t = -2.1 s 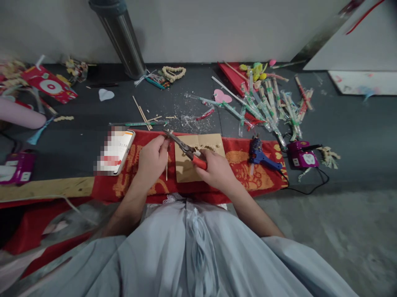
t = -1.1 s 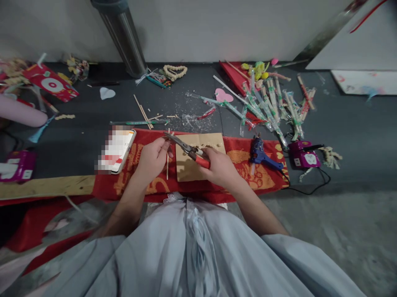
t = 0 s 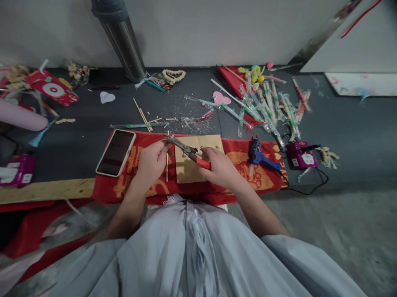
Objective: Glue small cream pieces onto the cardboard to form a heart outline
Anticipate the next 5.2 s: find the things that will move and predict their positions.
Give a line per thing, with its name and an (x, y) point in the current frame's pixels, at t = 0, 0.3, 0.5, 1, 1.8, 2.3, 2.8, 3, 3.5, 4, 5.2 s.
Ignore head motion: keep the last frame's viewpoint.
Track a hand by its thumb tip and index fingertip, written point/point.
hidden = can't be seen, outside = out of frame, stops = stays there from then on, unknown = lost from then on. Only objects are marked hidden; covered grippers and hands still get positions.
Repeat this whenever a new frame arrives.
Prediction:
red-handled pruning shears: (193, 156) (191, 155) (192, 154) (194, 153) (192, 154) (194, 153) (195, 152) (196, 153) (195, 150) (200, 137) (187, 145)
left hand: (169, 146)/(169, 153) (168, 146)/(170, 152) (168, 145)/(171, 149) (167, 146)/(172, 145) (167, 146)/(168, 155) (170, 145)/(169, 154) (171, 143)/(170, 153) (172, 142)/(176, 147) (176, 139)/(177, 147) (176, 130)/(176, 139) (172, 131)/(168, 136)
right hand: (200, 167)/(199, 156) (200, 166)/(200, 159) (200, 166)/(201, 159) (202, 165)/(201, 155) (201, 165)/(202, 157) (203, 164)/(202, 159) (204, 163)/(203, 154) (203, 163)/(200, 149) (205, 161)/(203, 152) (208, 148)/(209, 148) (201, 150)/(197, 153)

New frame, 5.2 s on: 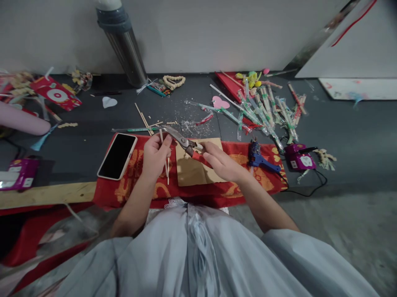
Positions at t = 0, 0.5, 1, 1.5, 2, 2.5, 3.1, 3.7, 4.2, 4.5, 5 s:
red-handled pruning shears: (189, 148) (191, 153) (191, 154) (188, 159) (189, 156) (189, 154) (190, 151) (194, 151) stops
thin wooden stick: (164, 151) (162, 152) (162, 152) (161, 143) (163, 142) (163, 142) (164, 140) (167, 140) (169, 141) (168, 143) (163, 156)
left hand: (174, 135)/(170, 140) (162, 135)/(168, 138) (165, 137)/(169, 141) (165, 141)/(170, 143) (166, 142)/(167, 150) (166, 141)/(168, 147) (166, 139)/(169, 147) (171, 140)/(172, 148) (171, 141)/(171, 150) (172, 141)/(172, 150) (177, 139)/(175, 148)
right hand: (203, 153)/(198, 156) (204, 160)/(194, 156) (206, 160)/(194, 157) (200, 165)/(192, 159) (200, 159)/(191, 156) (194, 169)/(192, 160) (193, 163)/(199, 159) (197, 162)/(199, 150) stops

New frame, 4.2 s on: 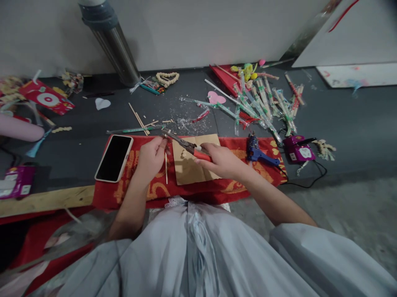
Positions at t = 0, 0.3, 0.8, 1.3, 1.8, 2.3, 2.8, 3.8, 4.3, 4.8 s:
red-handled pruning shears: (190, 148) (193, 147) (192, 147) (192, 146) (195, 144) (195, 142) (192, 144) (195, 137) (195, 137) (200, 137)
thin wooden stick: (164, 140) (163, 142) (159, 156) (158, 159) (164, 145) (165, 142) (162, 142) (163, 144) (165, 142) (168, 134)
left hand: (167, 141)/(167, 149) (167, 141)/(168, 150) (171, 138)/(171, 147) (174, 139)/(170, 148) (171, 141)/(169, 149) (171, 139)/(173, 145) (172, 136)/(172, 142) (178, 131)/(170, 142) (178, 128)/(175, 135) (172, 132)/(178, 135)
right hand: (193, 160)/(199, 154) (197, 157)/(201, 155) (195, 158)/(198, 146) (195, 158)/(201, 150) (198, 154)/(207, 153) (198, 153)/(207, 152) (196, 155)/(198, 142) (199, 146)/(205, 145) (199, 147)/(203, 137) (205, 147)/(202, 133)

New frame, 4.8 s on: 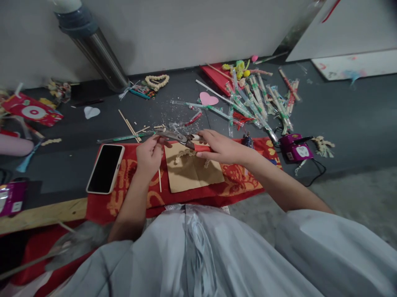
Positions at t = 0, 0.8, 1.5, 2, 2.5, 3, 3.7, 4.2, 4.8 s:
red-handled pruning shears: (190, 144) (189, 144) (182, 145) (179, 144) (180, 149) (180, 152) (180, 156) (181, 156) (183, 151)
thin wooden stick: (157, 143) (160, 143) (160, 153) (165, 159) (164, 162) (154, 140) (156, 142) stops
left hand: (162, 140)/(169, 143) (166, 140)/(164, 152) (171, 138)/(170, 145) (184, 147)/(177, 153) (184, 150)/(181, 154) (161, 137)/(165, 139) (159, 140)/(169, 138) (162, 137)/(169, 142) (164, 137)/(167, 140)
right hand: (195, 156)/(194, 139) (194, 152)/(201, 151) (193, 142)/(193, 143) (194, 151)/(186, 146) (187, 157)/(187, 150) (189, 164)/(187, 159) (192, 169)/(188, 164) (192, 172)/(189, 165) (193, 165)/(187, 154)

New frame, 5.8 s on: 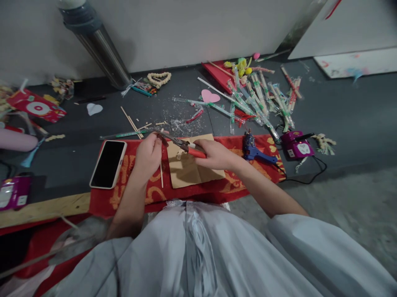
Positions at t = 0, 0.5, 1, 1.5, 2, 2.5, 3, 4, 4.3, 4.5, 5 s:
red-handled pruning shears: (185, 147) (184, 148) (186, 148) (186, 147) (188, 146) (189, 147) (197, 134) (224, 140) (228, 145) (229, 146) (211, 140)
thin wooden stick: (158, 139) (156, 142) (160, 140) (161, 138) (162, 138) (159, 143) (159, 142) (174, 182) (176, 180) (177, 170) (178, 140)
left hand: (159, 138)/(167, 137) (160, 140)/(163, 142) (161, 142)/(163, 151) (161, 140)/(164, 148) (164, 138)/(166, 147) (168, 135)/(171, 142) (163, 136)/(168, 142) (188, 188)/(188, 191) (190, 187)/(191, 191) (190, 175)/(194, 178) (186, 138)/(181, 146)
right hand: (194, 159)/(195, 153) (192, 160)/(195, 156) (192, 161)/(197, 158) (193, 159)/(197, 156) (195, 157)/(199, 156) (198, 159)/(198, 153) (204, 146)/(206, 149) (226, 155)/(227, 156) (230, 159)/(232, 161) (230, 159)/(232, 161) (214, 154)/(218, 154)

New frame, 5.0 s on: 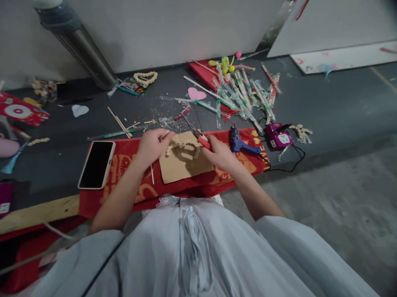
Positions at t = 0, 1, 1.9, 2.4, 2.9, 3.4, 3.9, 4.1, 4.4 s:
red-handled pruning shears: (197, 135) (181, 143) (176, 148) (176, 150) (178, 151) (182, 147) (185, 147) stops
thin wooden stick: (165, 136) (155, 141) (154, 141) (154, 140) (154, 141) (155, 141) (157, 144) stops
left hand: (173, 134)/(169, 143) (160, 138)/(165, 144) (157, 138)/(165, 144) (157, 139)/(165, 143) (163, 136)/(164, 145) (166, 136)/(166, 138) (162, 141)/(165, 147) stops
right hand: (201, 148)/(205, 148) (187, 152)/(192, 152) (186, 150)/(185, 157) (183, 168)/(189, 159) (186, 166)/(188, 160) (190, 157)/(187, 147) (193, 155)/(194, 151) (195, 156)/(194, 150) (196, 157)/(192, 148)

